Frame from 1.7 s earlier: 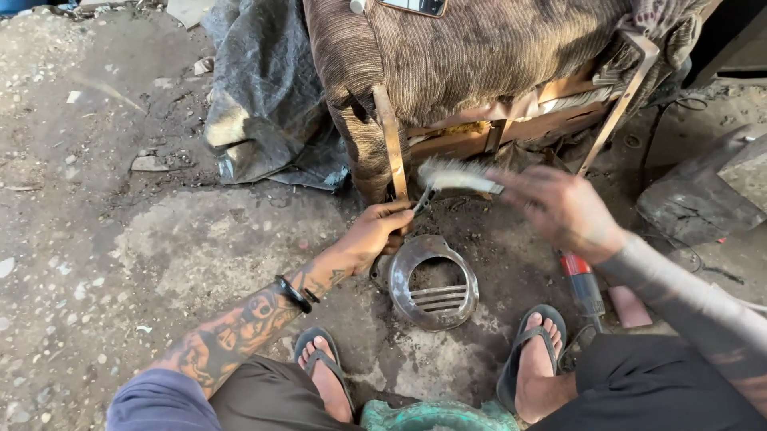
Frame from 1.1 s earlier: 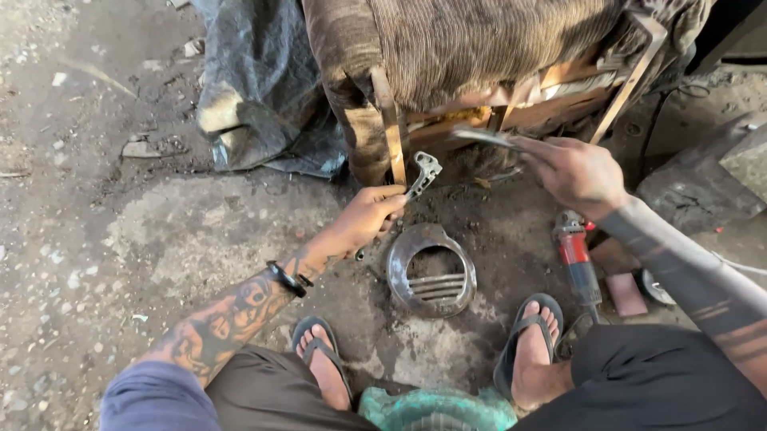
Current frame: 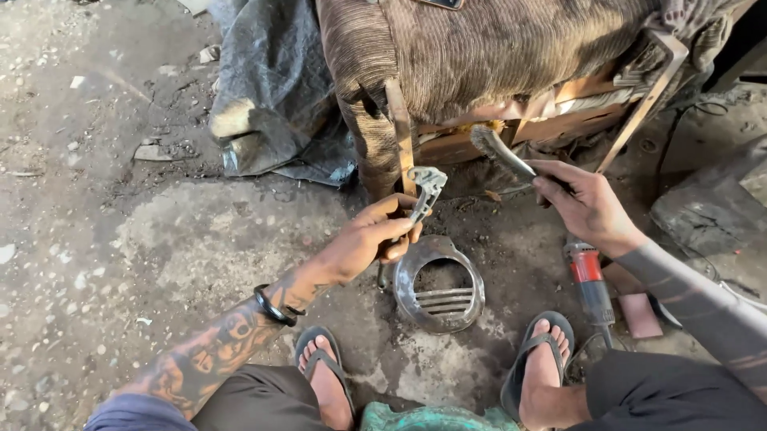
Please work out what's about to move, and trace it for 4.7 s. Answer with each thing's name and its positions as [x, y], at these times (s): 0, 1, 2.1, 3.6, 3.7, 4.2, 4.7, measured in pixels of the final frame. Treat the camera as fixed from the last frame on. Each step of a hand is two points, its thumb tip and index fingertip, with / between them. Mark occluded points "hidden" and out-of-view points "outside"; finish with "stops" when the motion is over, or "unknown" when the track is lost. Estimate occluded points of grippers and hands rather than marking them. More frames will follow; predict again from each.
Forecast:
silver metal brake lever: [417, 214] [426, 198] [448, 219] [410, 186] [387, 161] [411, 193] [414, 200]
wire brush with red handle: [521, 169] [529, 159] [509, 161] [468, 176] [483, 169] [456, 218] [500, 164]
left hand: [408, 222]/[427, 212] [430, 219]/[426, 189] [438, 242]/[451, 206] [406, 197]/[422, 210] [381, 184]/[394, 191] [404, 213]/[420, 219] [410, 212]/[424, 226]
right hand: [538, 178]/[525, 162] [548, 171]/[522, 165] [482, 200]/[505, 156] [488, 194]/[476, 174] [500, 191]/[491, 166] [473, 228]/[451, 208] [514, 183]/[499, 152]

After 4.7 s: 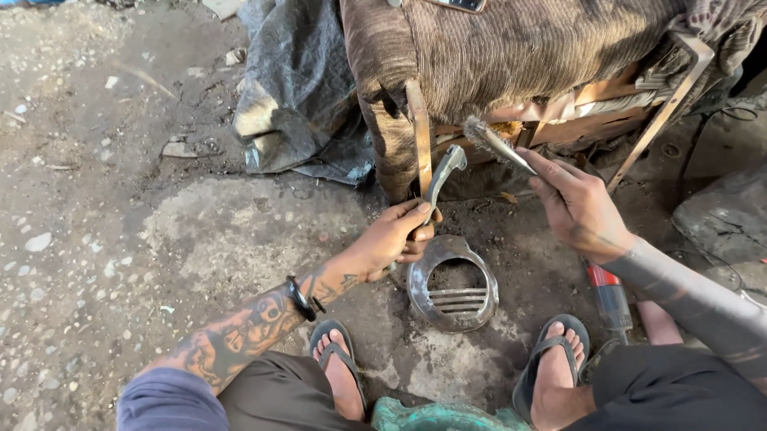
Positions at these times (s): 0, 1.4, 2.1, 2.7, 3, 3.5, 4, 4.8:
silver metal brake lever: [433, 194] [433, 203] [437, 195] [430, 205] stops
wire brush with red handle: [519, 160] [480, 183] [463, 210] [470, 197] [476, 194] [470, 197] [468, 203] [476, 187]
left hand: [429, 205]/[442, 219] [429, 212]/[440, 214] [428, 216]/[441, 223] [426, 218]/[438, 222] [427, 221]/[440, 226] [420, 216]/[434, 225] [422, 216]/[438, 228] [428, 218]/[440, 225]
right hand: [532, 179]/[518, 148] [498, 203]/[484, 184] [486, 224]/[471, 205] [489, 215]/[474, 199] [492, 212]/[480, 196] [488, 213]/[472, 196] [486, 220]/[471, 203] [493, 205]/[480, 192]

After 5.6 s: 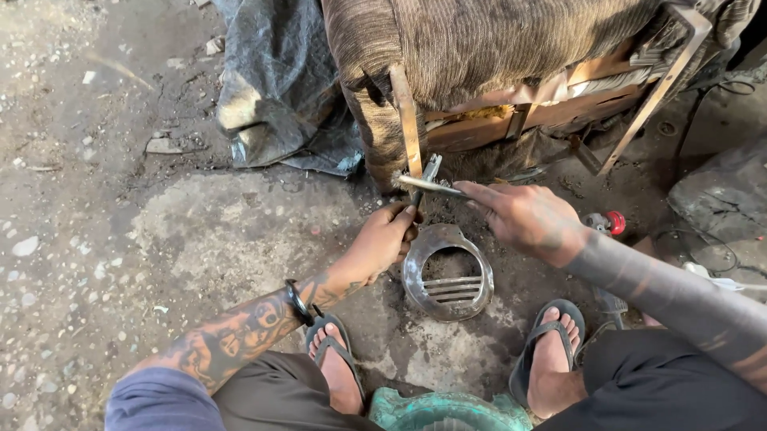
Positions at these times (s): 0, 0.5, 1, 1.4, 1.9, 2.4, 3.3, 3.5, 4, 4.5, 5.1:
silver metal brake lever: [418, 195] [443, 208] [458, 223] [465, 229] [456, 228] [451, 225] [424, 204] [421, 196] stops
wire brush with red handle: [454, 192] [546, 115] [543, 147] [523, 153] [504, 167] [499, 175] [519, 157] [506, 165] [496, 173] [467, 180] [451, 190]
left hand: [413, 207]/[426, 220] [435, 228]/[441, 247] [443, 245]/[447, 271] [444, 242]/[451, 273] [443, 234]/[449, 273] [440, 227]/[441, 277] [421, 218]/[426, 232] [413, 211]/[427, 216] [411, 211]/[428, 225] [410, 202]/[427, 213] [409, 206]/[425, 217]
right hand: [477, 204]/[464, 185] [551, 128]/[537, 122] [542, 173]/[534, 159] [516, 196]/[509, 158] [501, 210]/[493, 177] [496, 222]/[487, 198] [531, 175]/[506, 159] [522, 181]/[502, 158] [516, 199]/[495, 170] [487, 199]/[474, 176] [477, 210]/[461, 193]

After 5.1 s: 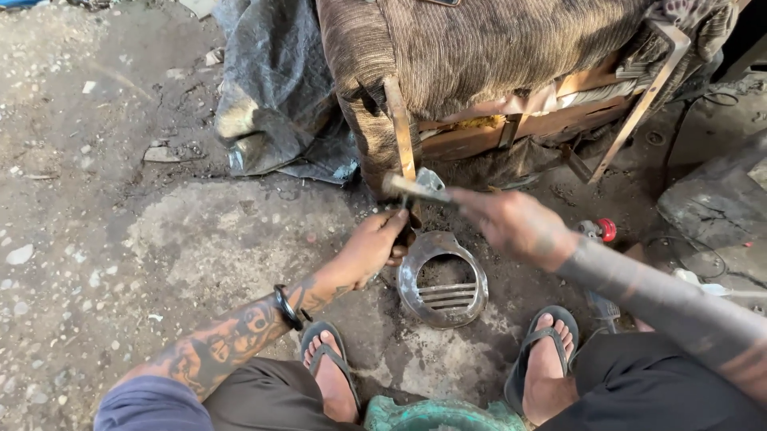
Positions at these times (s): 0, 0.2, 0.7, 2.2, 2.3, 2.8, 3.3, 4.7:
silver metal brake lever: [410, 204] [410, 205] [417, 201] [442, 221] [444, 221] [441, 231] [424, 184] [418, 197]
wire brush with red handle: [442, 196] [440, 203] [489, 171] [497, 159] [499, 164] [482, 176] [515, 152] [487, 181]
left hand: [403, 212]/[419, 223] [405, 214]/[421, 230] [410, 212]/[418, 231] [422, 238]/[426, 242] [425, 234]/[425, 250] [429, 240]/[413, 254] [450, 250]/[446, 238] [392, 204]/[408, 225]
right hand: [467, 215]/[452, 199] [465, 221]/[450, 205] [518, 178]/[502, 155] [501, 189]/[491, 158] [497, 197]/[491, 161] [472, 226]/[473, 163] [487, 186]/[501, 145] [499, 207]/[482, 180]

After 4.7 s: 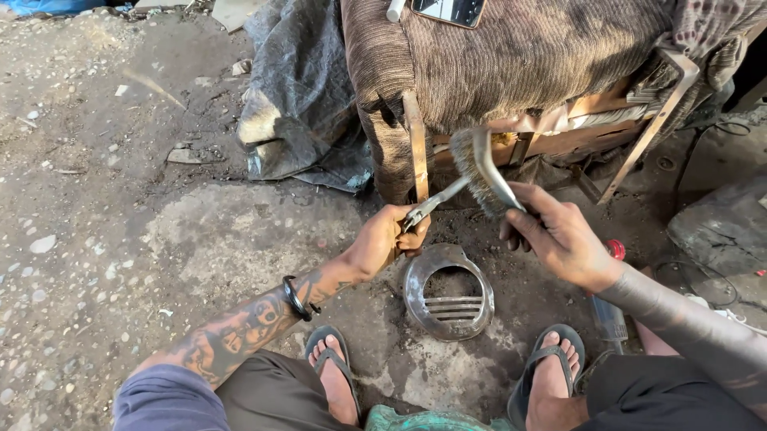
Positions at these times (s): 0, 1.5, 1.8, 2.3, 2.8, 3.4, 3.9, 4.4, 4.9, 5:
silver metal brake lever: [433, 202] [439, 194] [439, 184] [432, 188] [444, 216] [429, 196] [407, 182] [438, 197] [433, 208] [437, 208]
wire brush with red handle: [500, 188] [514, 159] [472, 205] [488, 165] [486, 182] [502, 179] [489, 176] [466, 222] [494, 170] [530, 157]
left hand: [407, 208]/[421, 228] [409, 208]/[424, 228] [406, 210]/[418, 226] [400, 201]/[410, 217] [405, 208]/[407, 227] [372, 165]/[406, 201] [427, 198]/[440, 203] [418, 212]/[415, 230] [422, 213]/[414, 237] [423, 212]/[416, 238]
right hand: [511, 213]/[495, 187] [522, 177]/[511, 166] [501, 216]/[473, 201] [504, 189]/[490, 167] [486, 214]/[485, 163] [488, 215]/[492, 185] [496, 202]/[488, 178] [484, 234]/[469, 214] [516, 199]/[499, 182] [533, 182]/[529, 160]

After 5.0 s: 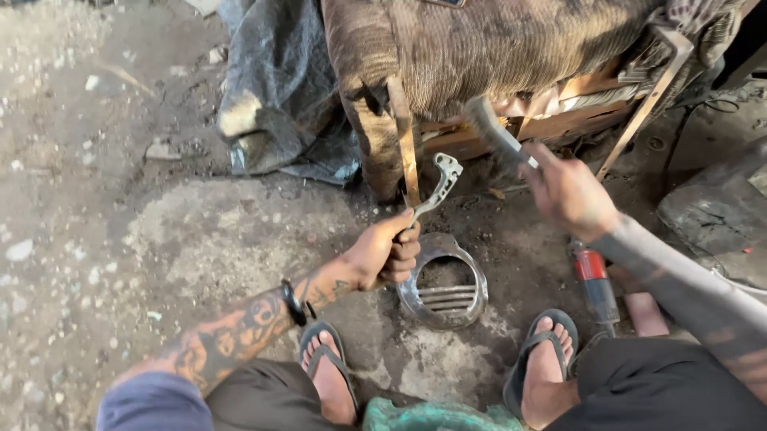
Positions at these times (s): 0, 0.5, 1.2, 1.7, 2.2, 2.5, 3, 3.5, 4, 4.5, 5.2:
silver metal brake lever: [424, 207] [420, 201] [415, 207] [415, 206] [419, 207] [415, 208] [428, 222] [422, 220] [421, 219] [416, 220] [408, 222]
wire brush with red handle: [518, 151] [462, 212] [477, 200] [465, 194] [481, 205] [515, 166] [506, 187] [507, 190] [508, 189] [487, 195] [494, 199]
left hand: [411, 212]/[404, 239] [400, 215]/[391, 238] [403, 212]/[396, 238] [406, 209]/[399, 234] [405, 212]/[398, 240] [402, 214]/[392, 243] [414, 226]/[403, 253] [407, 227]/[397, 252] [410, 227]/[398, 254] [408, 231]/[396, 262] [401, 229]/[388, 261]
right hand: [521, 177]/[517, 154] [498, 223]/[477, 206] [507, 217]/[475, 198] [490, 210]/[479, 192] [502, 215]/[485, 200] [534, 187]/[527, 168] [541, 201]/[517, 186] [539, 201]/[518, 181] [528, 194]/[515, 177] [517, 201]/[496, 189] [524, 206]/[505, 194]

